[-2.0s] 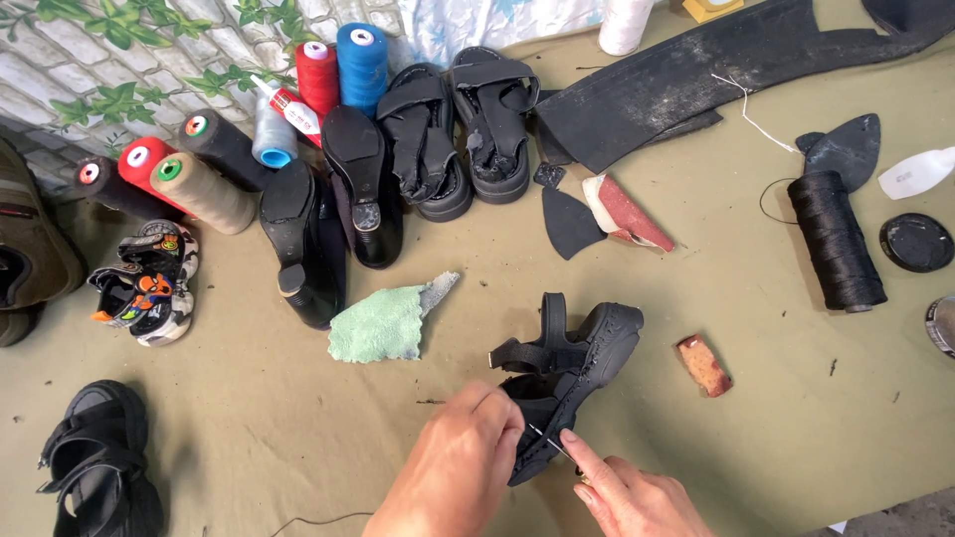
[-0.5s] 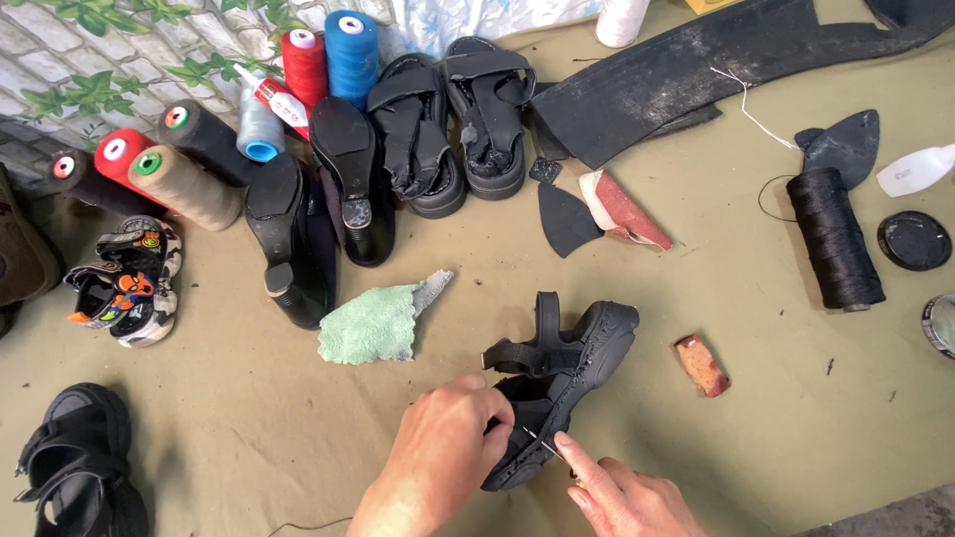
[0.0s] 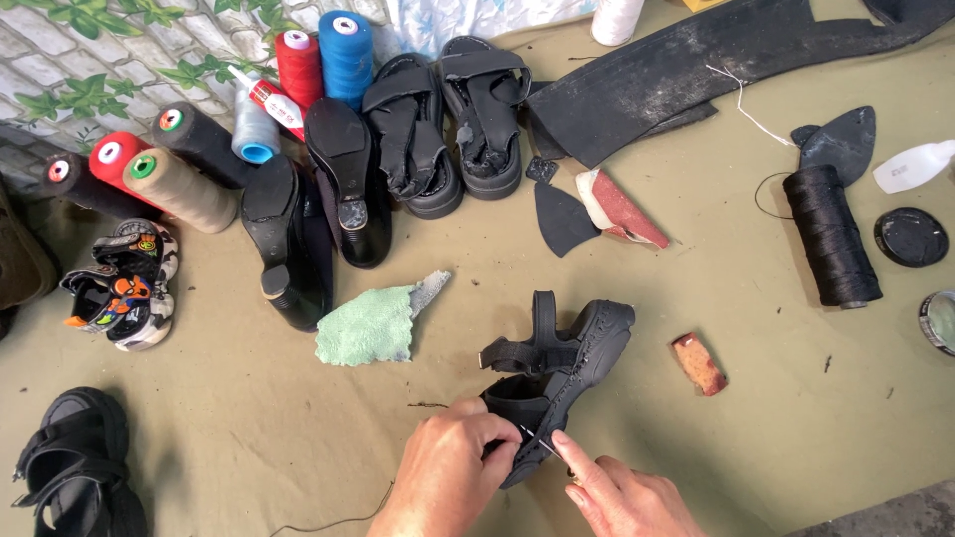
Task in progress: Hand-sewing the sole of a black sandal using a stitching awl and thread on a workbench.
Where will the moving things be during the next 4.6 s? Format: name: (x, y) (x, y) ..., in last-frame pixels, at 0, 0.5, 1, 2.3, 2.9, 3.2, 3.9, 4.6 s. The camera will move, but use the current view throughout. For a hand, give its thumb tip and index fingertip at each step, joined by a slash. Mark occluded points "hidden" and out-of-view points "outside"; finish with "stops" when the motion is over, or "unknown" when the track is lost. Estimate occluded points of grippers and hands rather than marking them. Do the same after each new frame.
black platform sandal: (561, 374) (553, 375) (553, 377) (554, 380) (559, 383) (559, 382) (556, 382) (577, 390)
wooden-handled stitching awl: (566, 465) (560, 469) (555, 470) (559, 476) (562, 478) (561, 478) (558, 479) (584, 489)
loose strand of black thread: (367, 516) (370, 516) (364, 524) (373, 517) (361, 523) (368, 519) (376, 514) (394, 478)
left hand: (499, 447)/(511, 451) (498, 455)/(513, 456) (509, 435)/(510, 443) (500, 462)/(513, 465) (501, 429)/(518, 429) (490, 439)/(500, 443) (504, 460)/(513, 459) (551, 464)/(531, 446)
right hand: (581, 488)/(566, 441) (576, 486)/(559, 441) (572, 490)/(555, 444) (576, 494)/(558, 448) (581, 491)/(561, 451) (581, 492)/(562, 450) (574, 493)/(557, 448) (581, 504)/(584, 432)

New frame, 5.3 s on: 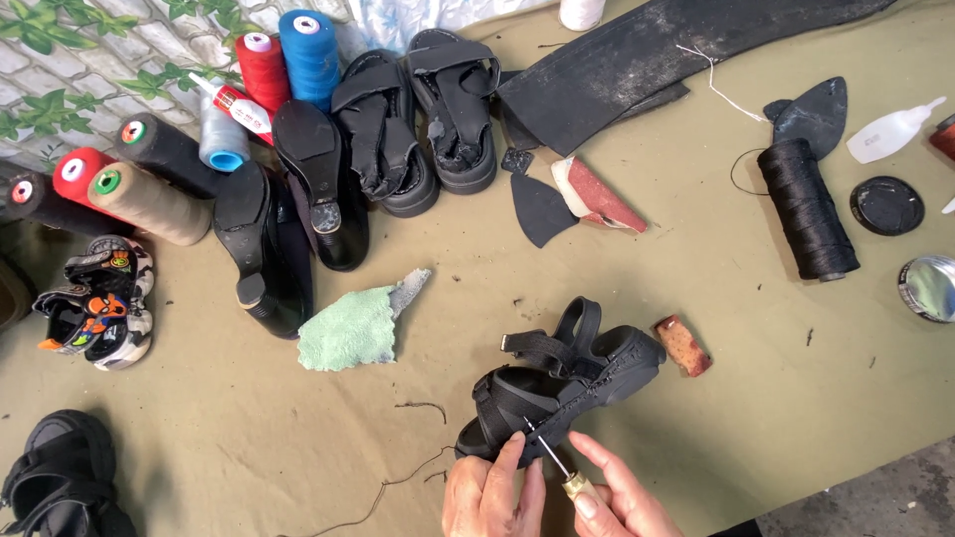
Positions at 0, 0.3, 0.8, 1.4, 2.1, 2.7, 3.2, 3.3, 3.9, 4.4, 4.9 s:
black platform sandal: (566, 386) (559, 382) (548, 377) (540, 372) (535, 369) (540, 371) (552, 371) (552, 371) stops
wooden-handled stitching awl: (575, 483) (570, 481) (564, 479) (561, 471) (561, 459) (554, 454) (567, 462) (565, 464) (571, 462) (573, 463) (582, 466)
left hand: (526, 450)/(517, 438) (526, 447)/(510, 436) (516, 442)/(500, 434) (511, 438)/(491, 426) (508, 433)/(489, 415) (509, 433)/(488, 412) (518, 433)/(503, 414) (521, 434)/(504, 415) (526, 434)/(507, 417) (518, 431)/(501, 414) (513, 432)/(496, 413)
right hand: (579, 498)/(573, 433) (575, 496)/(565, 426) (574, 488)/(554, 423) (572, 480)/(546, 417) (575, 462)/(543, 413) (567, 485)/(547, 431) (556, 474)/(546, 403) (556, 475)/(549, 405) (566, 477)/(558, 412) (569, 474)/(550, 407) (575, 465)/(541, 411)

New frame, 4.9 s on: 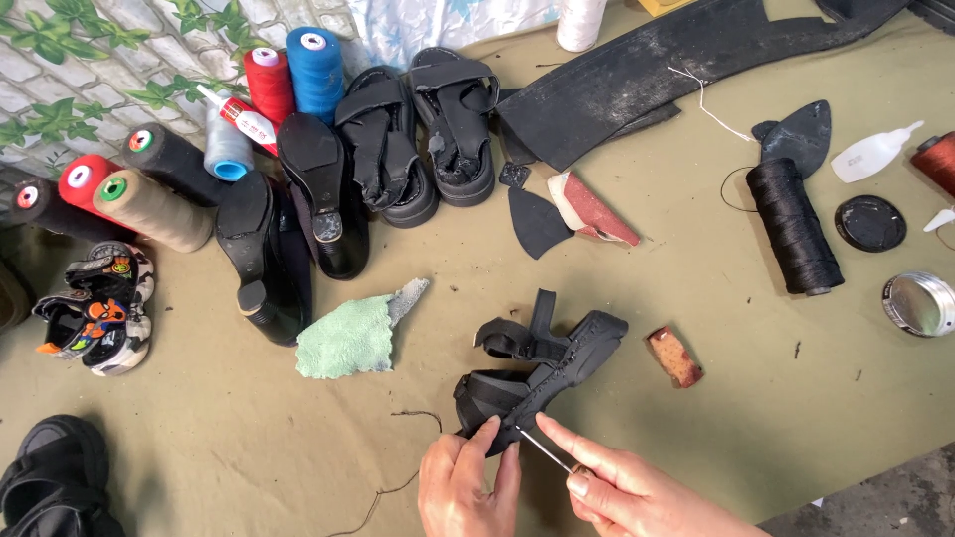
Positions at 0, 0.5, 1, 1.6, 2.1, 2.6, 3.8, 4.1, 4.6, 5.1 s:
wooden-handled stitching awl: (576, 474) (561, 469) (567, 470) (582, 491) (573, 480) (582, 466) (593, 447) (586, 443) (590, 454) (595, 461)
right hand: (569, 474)/(536, 421) (569, 481)/(548, 426) (572, 490)/(558, 461) (588, 482)/(553, 463) (579, 486)/(555, 462) (591, 481)/(581, 446) (606, 467)/(591, 442) (598, 452)/(593, 443) (605, 473)/(601, 433) (610, 483)/(601, 460)

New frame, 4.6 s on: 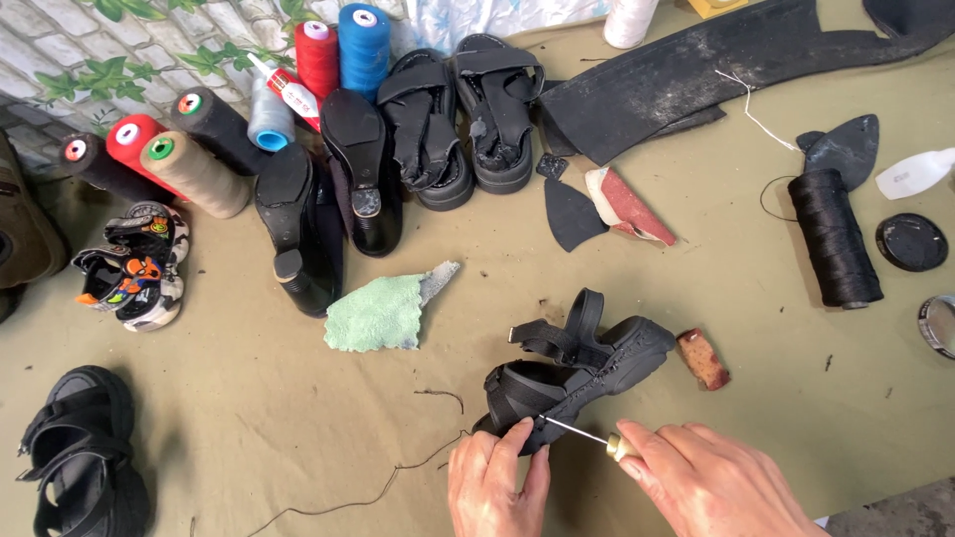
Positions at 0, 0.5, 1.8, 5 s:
wooden-handled stitching awl: (616, 446) (621, 454) (617, 437) (594, 497)
right hand: (631, 466)/(629, 427) (636, 476)/(628, 453) (641, 460)/(638, 435) (604, 512)/(590, 492)

